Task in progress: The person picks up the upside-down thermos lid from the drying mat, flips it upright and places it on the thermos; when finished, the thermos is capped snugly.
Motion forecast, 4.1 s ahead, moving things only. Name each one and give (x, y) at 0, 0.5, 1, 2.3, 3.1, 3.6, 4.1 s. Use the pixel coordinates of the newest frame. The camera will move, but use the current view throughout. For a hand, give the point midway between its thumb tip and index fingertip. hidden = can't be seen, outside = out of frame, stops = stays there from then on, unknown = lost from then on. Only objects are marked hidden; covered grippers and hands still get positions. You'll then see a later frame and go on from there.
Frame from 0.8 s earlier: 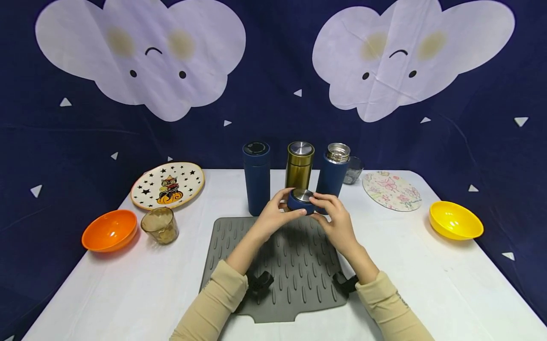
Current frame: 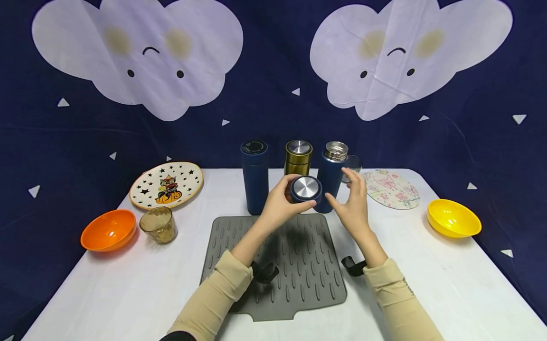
blue thermos lid with steel top: (306, 190) (331, 144) (341, 142) (340, 147) stops
left hand: (309, 189) (335, 144) (341, 141) (344, 145) (350, 149) (347, 149) (346, 144)

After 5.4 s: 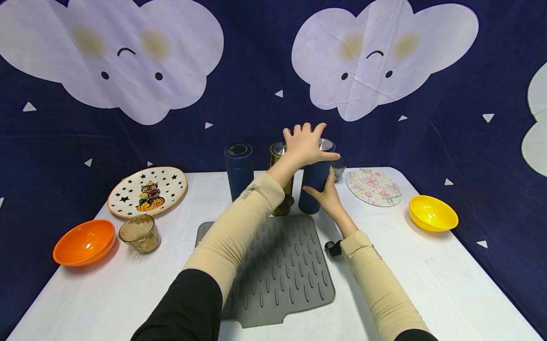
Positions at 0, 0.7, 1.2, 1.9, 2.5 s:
left hand: (332, 139) (329, 141) (330, 141) (326, 151) (326, 154)

